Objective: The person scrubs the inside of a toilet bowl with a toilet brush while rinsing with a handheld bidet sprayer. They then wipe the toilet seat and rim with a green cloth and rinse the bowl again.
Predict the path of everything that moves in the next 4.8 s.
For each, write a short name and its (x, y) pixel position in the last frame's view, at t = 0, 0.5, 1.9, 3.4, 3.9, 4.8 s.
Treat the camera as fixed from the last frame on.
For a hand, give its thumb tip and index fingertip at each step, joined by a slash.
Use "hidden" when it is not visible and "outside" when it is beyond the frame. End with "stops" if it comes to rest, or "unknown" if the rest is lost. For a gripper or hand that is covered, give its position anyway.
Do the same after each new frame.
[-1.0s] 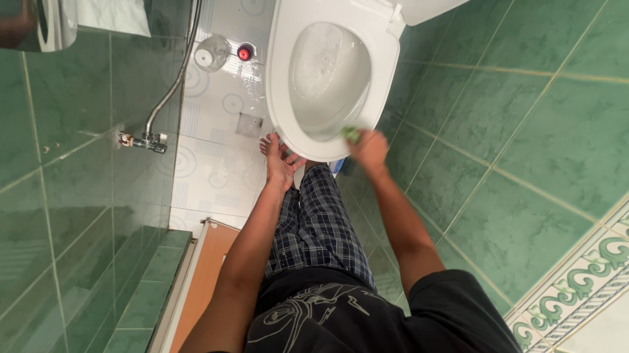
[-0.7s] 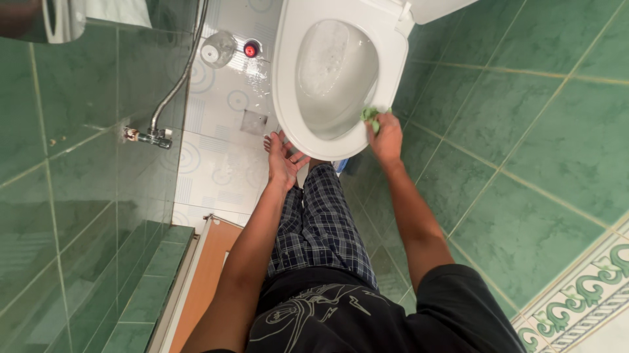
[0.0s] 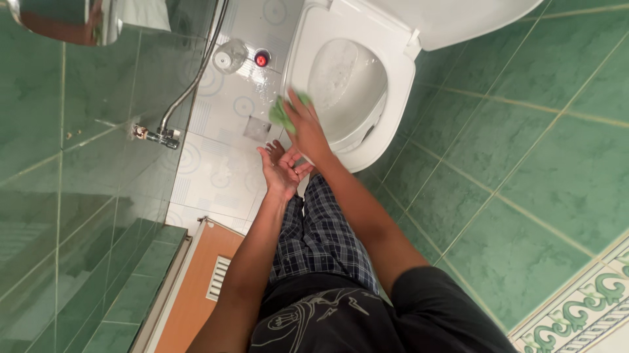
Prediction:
green cloth: (285, 111) (281, 112) outside outside (377, 4) (439, 25)
white toilet seat: (348, 90) (344, 80) (341, 72) (338, 68) (348, 76) (365, 88)
left hand: (255, 151)/(300, 147) (254, 147)/(294, 142) (291, 133)/(291, 131) (292, 131)/(287, 134) (302, 137)/(298, 139) (313, 140)/(307, 144)
right hand: (288, 125)/(284, 99) (292, 121)/(282, 89) outside outside outside (458, 15)/(459, 11)

